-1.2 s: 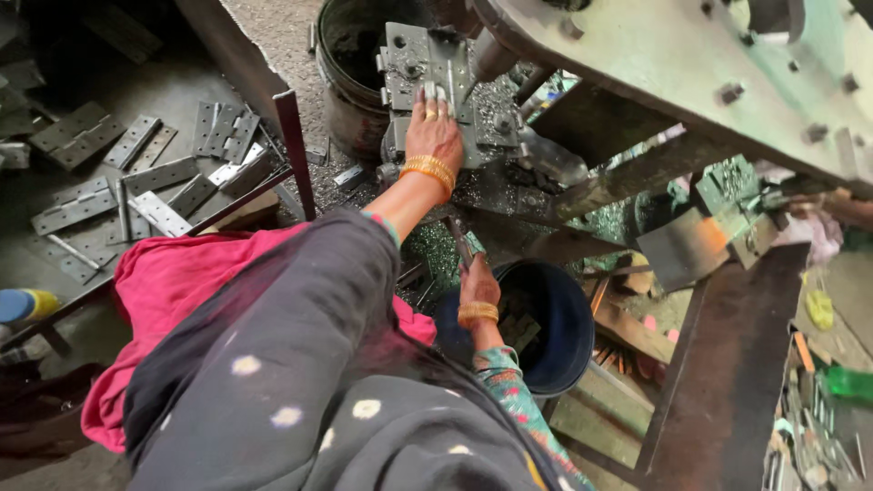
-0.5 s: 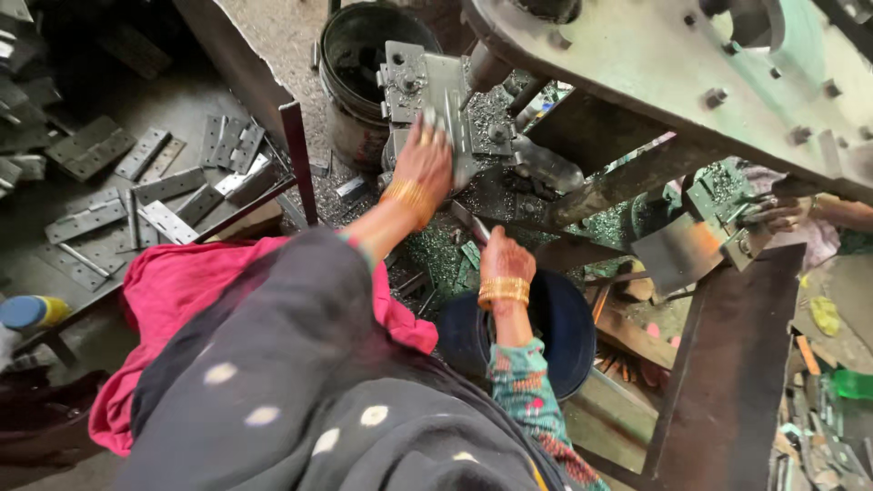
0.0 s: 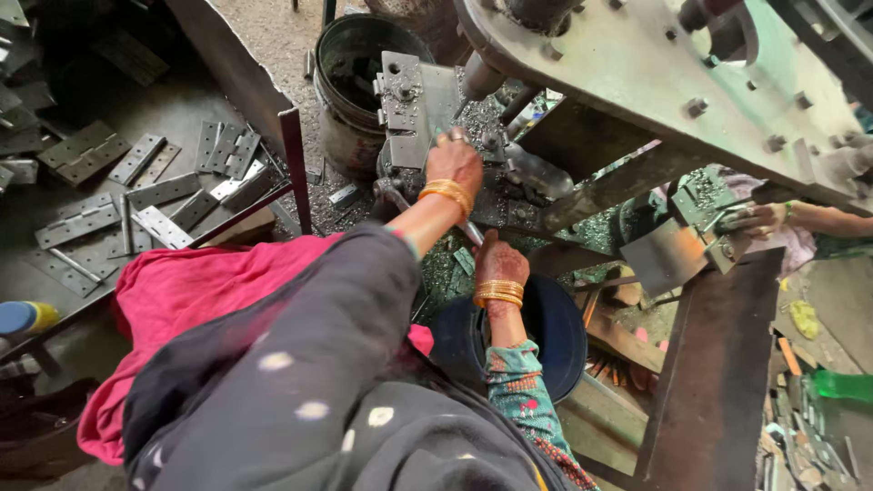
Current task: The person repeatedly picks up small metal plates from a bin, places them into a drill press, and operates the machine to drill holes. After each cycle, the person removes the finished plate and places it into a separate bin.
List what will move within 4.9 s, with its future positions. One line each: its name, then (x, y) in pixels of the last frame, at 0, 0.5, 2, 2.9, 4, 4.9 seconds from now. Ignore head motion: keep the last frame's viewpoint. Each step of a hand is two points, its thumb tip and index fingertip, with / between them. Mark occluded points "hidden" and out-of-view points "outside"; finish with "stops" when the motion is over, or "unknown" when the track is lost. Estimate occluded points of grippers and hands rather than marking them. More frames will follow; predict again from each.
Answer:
steel hinge plate: (452, 145) (438, 136) (429, 98) (441, 72) (441, 72) hidden
steel hinge plate: (236, 151) (236, 151) (236, 151) (211, 140) (448, 120) (442, 99)
metal drill press lever: (472, 233) (468, 232) (455, 257) (467, 240) (460, 245) (458, 243)
left hand: (466, 155)/(463, 152) (450, 147)/(438, 144) (432, 129)/(428, 108) (222, 155)/(206, 150) (452, 153)/(441, 157) (444, 134)/(439, 114)
right hand: (479, 242)/(493, 244) (477, 253)/(487, 253) (454, 273)/(467, 272) (469, 263)/(483, 265) (459, 260)/(472, 254) (464, 264)/(476, 261)

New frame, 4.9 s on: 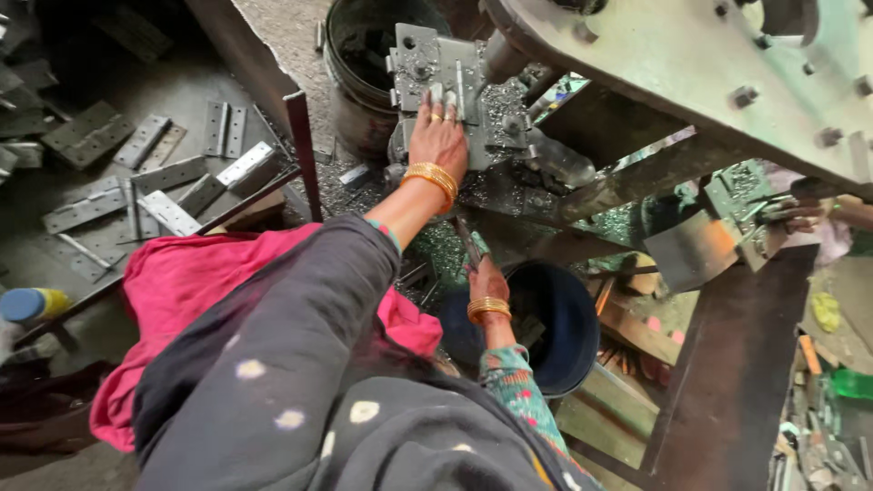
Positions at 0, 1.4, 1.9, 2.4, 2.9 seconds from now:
steel hinge plate: (458, 93) (466, 136) (455, 121) (461, 104) (458, 93)
metal drill press lever: (467, 240) (485, 219) (479, 225) (470, 244) (467, 237)
left hand: (458, 129)/(453, 107) (465, 174)/(455, 168) (466, 141)/(450, 122) (467, 135)/(458, 119) (461, 136)/(453, 126)
right hand: (471, 262)/(483, 259) (504, 233)/(508, 234) (491, 248)/(498, 247) (476, 262)/(491, 262) (467, 264)/(480, 264)

